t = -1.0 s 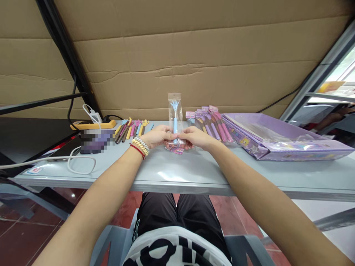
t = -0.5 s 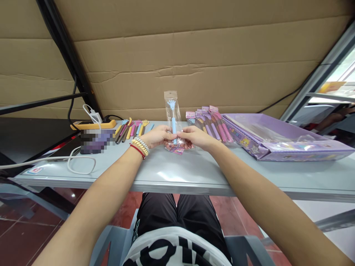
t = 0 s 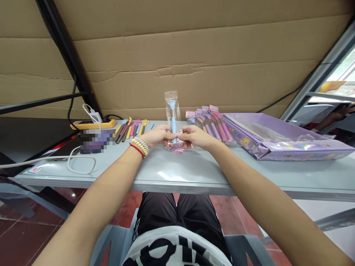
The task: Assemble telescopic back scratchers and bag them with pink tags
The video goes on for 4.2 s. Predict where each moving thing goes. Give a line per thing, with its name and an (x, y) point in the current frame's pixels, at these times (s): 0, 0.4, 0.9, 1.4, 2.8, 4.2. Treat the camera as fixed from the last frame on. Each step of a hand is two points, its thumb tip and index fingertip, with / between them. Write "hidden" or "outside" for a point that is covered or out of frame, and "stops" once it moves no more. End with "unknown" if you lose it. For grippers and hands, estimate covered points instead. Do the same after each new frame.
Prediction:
blue back scratcher in clear bag: (173, 120) (172, 118) (174, 120) (175, 121) (178, 124) (170, 106)
left hand: (180, 137)/(173, 135) (181, 138)/(176, 136) (181, 138)/(174, 138) (182, 140)/(176, 137) (181, 146)/(174, 142) (165, 130)/(165, 127)
right hand: (173, 136)/(182, 139) (175, 136)/(181, 138) (174, 138)/(182, 140) (176, 138)/(183, 142) (173, 142)/(182, 144) (182, 145)/(189, 148)

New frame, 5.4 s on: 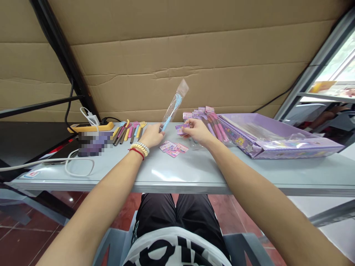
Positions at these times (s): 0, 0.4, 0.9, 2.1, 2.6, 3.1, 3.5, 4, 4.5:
blue back scratcher in clear bag: (174, 109) (180, 119) (183, 123) (174, 116) stops
pink paper tag: (181, 129) (199, 115) (209, 112) (211, 112) (209, 117) (205, 118) (204, 119) (202, 118) (201, 119)
left hand: (163, 132)/(164, 130) (159, 134)/(163, 131) (159, 135)/(164, 132) (154, 115)/(148, 115) (150, 113)/(144, 114) stops
right hand: (181, 131)/(184, 128) (200, 119)/(199, 119) (208, 117)/(209, 117) (203, 119)/(212, 113) (202, 125)/(205, 118) (202, 120)/(206, 119) (205, 123)/(208, 117) (203, 120)/(209, 118) (202, 122)/(208, 119)

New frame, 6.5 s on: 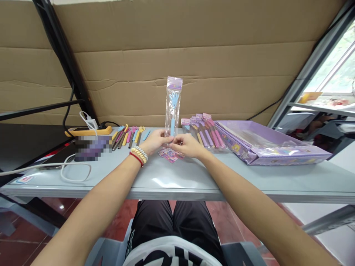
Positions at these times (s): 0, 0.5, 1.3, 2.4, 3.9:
blue back scratcher in clear bag: (174, 111) (172, 110) (202, 129) (196, 133) (191, 135)
pink paper tag: (175, 83) (165, 86) (196, 117) (191, 119) (189, 120)
left hand: (178, 139)/(170, 139) (177, 136)/(178, 142) (164, 139)/(164, 140) (165, 144)/(164, 146) (170, 153)/(162, 149)
right hand: (169, 145)/(176, 149) (173, 141)/(185, 145) (203, 138)/(206, 141) (196, 141)/(197, 142) (180, 139)/(183, 142)

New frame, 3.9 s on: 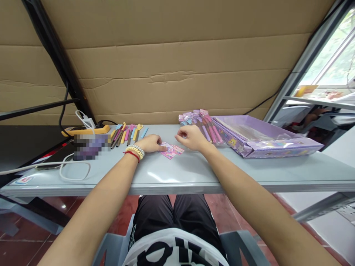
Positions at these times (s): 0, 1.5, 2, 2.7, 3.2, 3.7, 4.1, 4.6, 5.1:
empty clear plastic bag: hidden hidden hidden (244, 113) (188, 99) (151, 116) (146, 117) (148, 119) (149, 119)
left hand: (168, 149)/(161, 146) (164, 142)/(161, 143) (164, 142)/(160, 144) (163, 141)/(161, 142) (163, 124)/(165, 134) (156, 121)/(154, 126) (147, 122)/(147, 128) (148, 124)/(147, 129) (149, 124)/(148, 131)

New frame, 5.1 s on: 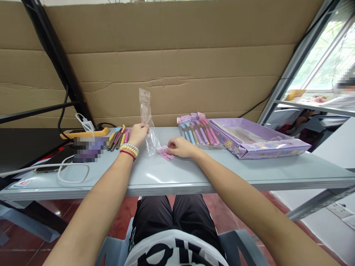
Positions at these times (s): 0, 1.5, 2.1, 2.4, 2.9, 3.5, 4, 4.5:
empty clear plastic bag: (148, 122) (149, 127) (165, 137) (165, 141) (164, 142) (155, 132) (150, 145) (150, 145)
left hand: (148, 127)/(148, 133) (147, 133)/(144, 137) (166, 142)/(159, 145) (168, 145)/(164, 148) (169, 148)/(161, 148) (154, 139)/(153, 136) (149, 142)/(144, 139) (140, 140)/(134, 138)
right hand: (167, 151)/(169, 150) (164, 155)/(168, 148) (164, 137)/(169, 145) (163, 140)/(171, 145) (162, 142)/(170, 145) (166, 145)/(169, 144) (165, 153)/(166, 149) (166, 154)/(168, 151)

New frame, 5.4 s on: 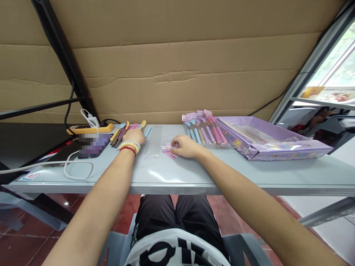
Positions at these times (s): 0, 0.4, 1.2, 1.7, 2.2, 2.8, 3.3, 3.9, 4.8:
yellow scratcher claw with metal rod: (141, 128) (188, 129) (187, 130) (189, 129) (191, 127) (197, 125) (201, 126) (199, 128) (178, 131)
yellow scratcher handle: hidden (139, 134) (143, 132) (149, 126) (158, 127) (160, 129) (163, 132) (164, 136) (145, 130)
left hand: (145, 135)/(141, 136) (169, 136)/(169, 139) (146, 134)/(140, 134) (145, 131)/(143, 130) (151, 130)/(151, 130) (152, 131)/(155, 131) (162, 132)/(158, 138) (169, 133)/(156, 142) (147, 132)/(148, 133)
right hand: (170, 150)/(172, 148) (177, 122)/(176, 131) (178, 125)/(176, 132) (180, 118)/(176, 128) (186, 114)/(179, 124) (196, 111)/(185, 124) (197, 119)/(190, 125) (192, 125)/(184, 129) (182, 135)/(182, 133)

